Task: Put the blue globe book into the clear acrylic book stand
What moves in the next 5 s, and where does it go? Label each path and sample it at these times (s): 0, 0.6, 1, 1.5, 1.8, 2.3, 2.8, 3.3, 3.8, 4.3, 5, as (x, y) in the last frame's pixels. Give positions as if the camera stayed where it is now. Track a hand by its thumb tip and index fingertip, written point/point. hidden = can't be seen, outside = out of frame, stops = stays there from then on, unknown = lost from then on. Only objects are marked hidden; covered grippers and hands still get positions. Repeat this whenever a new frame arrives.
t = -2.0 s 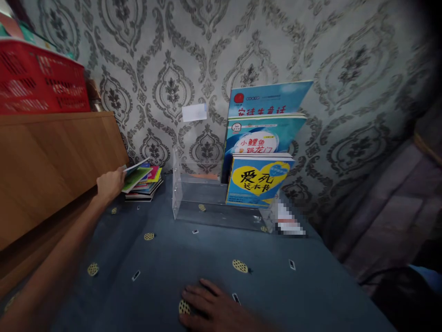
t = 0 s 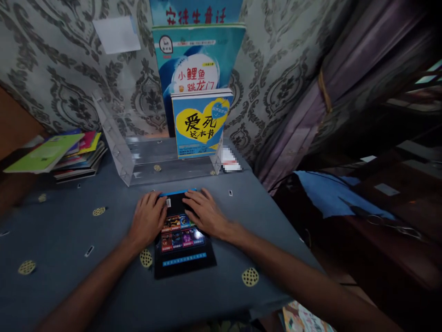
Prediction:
left hand: (166, 205)/(168, 199) (166, 205)/(170, 200) (165, 204)/(168, 200) (154, 200)/(162, 194) (162, 203)/(172, 198) (184, 199)/(196, 197) (186, 206)/(202, 204) (193, 224)/(207, 226) (199, 255)/(218, 255) (196, 270)/(221, 263) (151, 267)/(163, 245)
right hand: (185, 211)/(179, 202) (178, 217)/(176, 199) (189, 212)/(187, 195) (189, 211)/(186, 195) (192, 204)/(186, 190) (202, 188)/(192, 180) (198, 192)/(190, 183) (198, 193)/(189, 184) (198, 194)/(188, 186) (192, 205)/(187, 191) outside/(148, 277)

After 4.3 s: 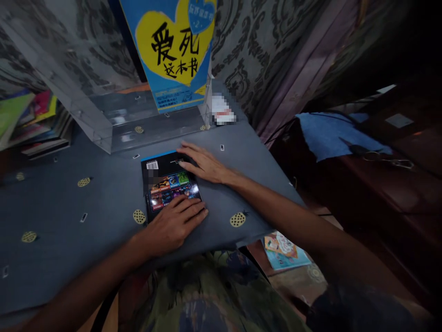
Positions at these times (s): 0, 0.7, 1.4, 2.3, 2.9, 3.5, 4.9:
blue globe book: (171, 187) (171, 187) (170, 189) (173, 192) (174, 187) (170, 190) (172, 178)
left hand: (187, 221)/(211, 212) (146, 224)/(153, 205) (148, 222)/(155, 206) (155, 169)/(155, 162) (157, 170)/(157, 161) unknown
right hand: (179, 164)/(174, 151) (153, 281)/(143, 232) (197, 259)/(184, 220) (173, 182)/(172, 159) (175, 182)/(174, 160) (175, 183)/(175, 156) (193, 166)/(180, 166)

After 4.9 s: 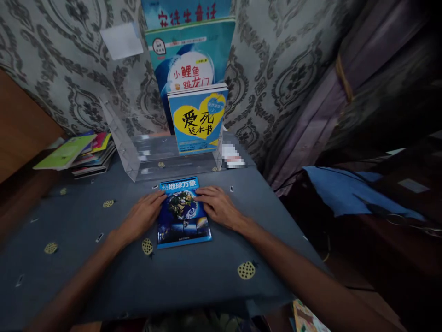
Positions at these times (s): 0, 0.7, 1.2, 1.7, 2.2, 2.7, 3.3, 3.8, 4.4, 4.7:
left hand: (159, 206)/(168, 197) (159, 199)/(167, 193) (161, 199)/(166, 193) (161, 199)/(166, 193) (181, 190)/(186, 183) (193, 195)/(202, 190) (199, 233)/(214, 231) (196, 240)/(212, 237) (153, 253)/(167, 246) (151, 253)/(162, 249)
right hand: (203, 203)/(191, 201) (158, 201)/(152, 187) (170, 198)/(168, 183) (197, 185)/(191, 174) (201, 183)/(191, 174) (201, 183)/(191, 174) (199, 184)/(192, 174) (194, 190)/(192, 176) (178, 217)/(175, 197) (157, 286)/(157, 239)

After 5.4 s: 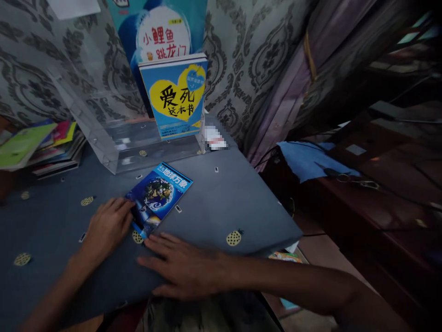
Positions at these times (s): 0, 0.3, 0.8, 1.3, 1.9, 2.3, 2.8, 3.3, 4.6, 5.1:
blue globe book: (155, 197) (151, 193) (157, 191) (157, 191) (154, 197) (159, 202) (169, 192) stops
left hand: (131, 210)/(137, 206) (171, 199)/(168, 192) (179, 195)/(176, 190) (179, 192)/(176, 192) (167, 187)/(165, 186) (154, 185)/(148, 184) (155, 183)/(151, 183) (184, 213)/(181, 200) (160, 182)/(157, 171) (159, 183)/(156, 171)
right hand: (154, 299)/(141, 261) (180, 187)/(172, 186) (192, 169)/(185, 171) (194, 168)/(186, 170) (190, 181)/(188, 185) (187, 182)/(184, 182) (176, 170)/(172, 165) (177, 170)/(172, 165) (167, 187)/(168, 170) (168, 180)/(171, 165)

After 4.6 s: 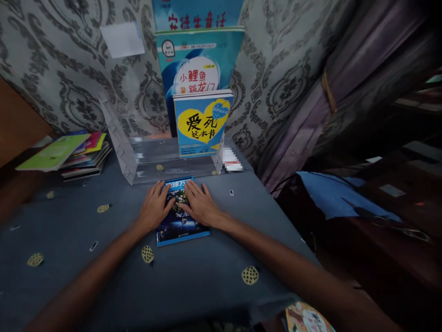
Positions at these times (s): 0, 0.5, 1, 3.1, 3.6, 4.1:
blue globe book: (181, 210) (181, 210) (178, 210) (185, 203) (188, 192) (187, 193)
right hand: (180, 204)/(182, 186) (181, 196)/(185, 182) (183, 211)/(187, 193) (204, 181)/(194, 180) (215, 185)/(201, 174) (213, 188)/(199, 176)

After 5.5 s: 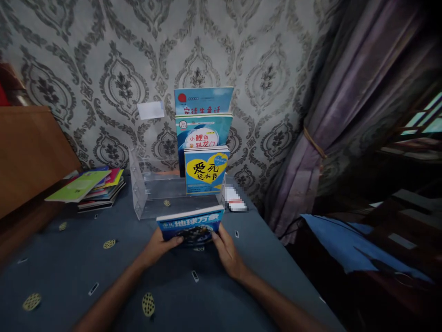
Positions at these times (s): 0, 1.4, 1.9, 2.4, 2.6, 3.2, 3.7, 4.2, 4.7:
blue globe book: (191, 231) (206, 181) (207, 186) (206, 189) (205, 190) (206, 189) (206, 190) stops
right hand: (210, 230)/(203, 219) (223, 186)/(220, 185) (225, 188)/(222, 182) (226, 187)/(223, 182) (225, 187)/(223, 184) (226, 186)/(222, 184) (226, 186)/(222, 184) (228, 185)/(223, 182) (230, 183)/(226, 178)

